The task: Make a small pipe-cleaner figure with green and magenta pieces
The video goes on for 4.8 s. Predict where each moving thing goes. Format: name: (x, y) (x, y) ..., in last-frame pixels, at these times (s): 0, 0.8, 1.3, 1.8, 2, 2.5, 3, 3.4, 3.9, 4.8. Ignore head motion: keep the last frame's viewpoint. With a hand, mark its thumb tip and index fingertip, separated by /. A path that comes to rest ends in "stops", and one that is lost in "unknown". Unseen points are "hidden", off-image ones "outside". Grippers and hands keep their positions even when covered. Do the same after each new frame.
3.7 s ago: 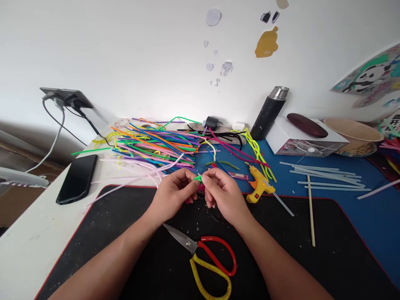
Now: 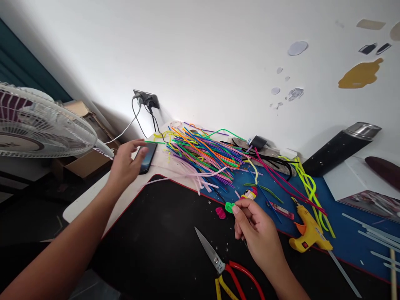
small green pipe-cleaner piece: (230, 208) (247, 203) (244, 199) (244, 202) (244, 201) (245, 195) (245, 196) (244, 196) (243, 198) (240, 201)
left hand: (147, 149)/(148, 146) (255, 204)/(250, 199) (253, 204)/(241, 201) (251, 203)/(239, 204) (252, 203)/(239, 205) (249, 195)/(237, 196) (252, 202)/(243, 198) (249, 200)/(239, 202) (249, 200)/(236, 202) (249, 203)/(235, 206)
right hand: (233, 206)/(231, 212) (248, 201)/(245, 206) (246, 201)/(244, 205) (247, 198)/(243, 205) (247, 198)/(244, 204) (248, 195)/(244, 200) (249, 197)/(246, 202) (249, 198)/(244, 202) (249, 198)/(246, 199) (245, 203)/(240, 206)

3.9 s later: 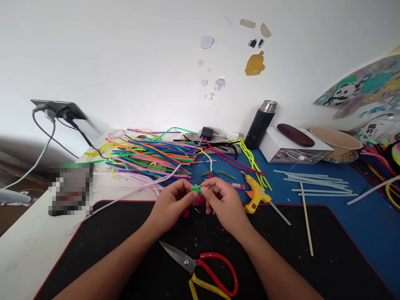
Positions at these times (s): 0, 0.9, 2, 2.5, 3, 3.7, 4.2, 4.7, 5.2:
left hand: (201, 191)/(193, 196) (201, 193)/(193, 200) (199, 188)/(193, 192) (199, 192)/(199, 190) (200, 194)/(196, 195) (201, 198)/(197, 192) (201, 197)/(195, 195) (201, 194)/(193, 195) (201, 192)/(191, 192)
right hand: (201, 188)/(200, 189) (201, 193)/(198, 198) (199, 191)/(197, 189) (200, 193)/(198, 199) (199, 192)/(197, 199) (201, 191)/(200, 198) (200, 191)/(198, 199) (201, 187)/(198, 195) (200, 189)/(198, 194)

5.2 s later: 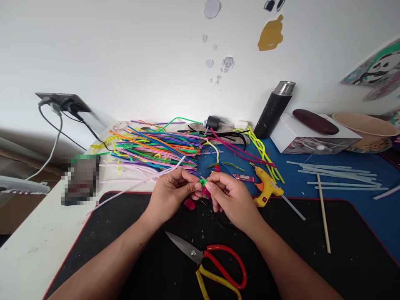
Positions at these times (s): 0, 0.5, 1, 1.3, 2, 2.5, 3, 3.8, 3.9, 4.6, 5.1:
left hand: (207, 185)/(197, 185) (206, 184)/(201, 181) (204, 186)/(202, 183) (203, 188)/(204, 188) (206, 186)/(201, 185) (205, 187)/(199, 187) (205, 185)/(200, 186) (207, 185)/(201, 187) (207, 184)/(201, 186) (205, 183)/(201, 185) (209, 191)/(205, 178)

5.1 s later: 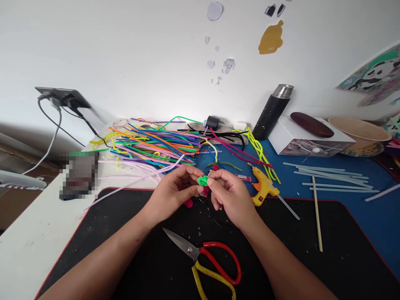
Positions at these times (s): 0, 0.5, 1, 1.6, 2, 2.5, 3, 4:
small green pipe-cleaner piece: (203, 181) (203, 181) (206, 175) (195, 172) (201, 177) (201, 181) (197, 190) (190, 204)
left hand: (207, 188)/(203, 176) (206, 183)/(203, 180) (205, 184)/(204, 177) (198, 172)/(195, 176) (203, 179)/(201, 182) (202, 178)/(195, 188) (197, 187)/(198, 187) (190, 197)/(193, 204)
right hand: (206, 178)/(208, 184) (205, 179)/(207, 185) (207, 178)/(208, 180) (207, 177)/(205, 181) (205, 179)/(205, 181) (205, 181)/(204, 184) (202, 188)/(200, 191) (200, 188)/(198, 192)

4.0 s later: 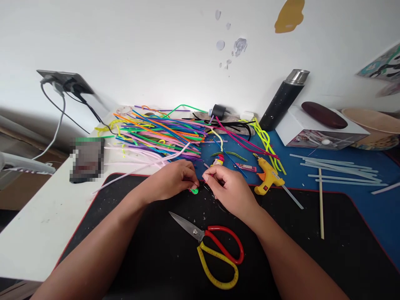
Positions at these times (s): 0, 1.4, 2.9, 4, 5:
small green pipe-cleaner piece: (195, 191) (207, 171) (206, 170) (207, 172) (199, 156)
left hand: (195, 184)/(198, 190) (208, 169)/(205, 166) (205, 172)/(204, 171) (206, 171)/(204, 173) (201, 156)/(197, 157)
right hand: (206, 175)/(204, 179) (210, 169)/(209, 173) (209, 170)/(208, 175) (209, 170)/(207, 175) (214, 159)/(212, 165)

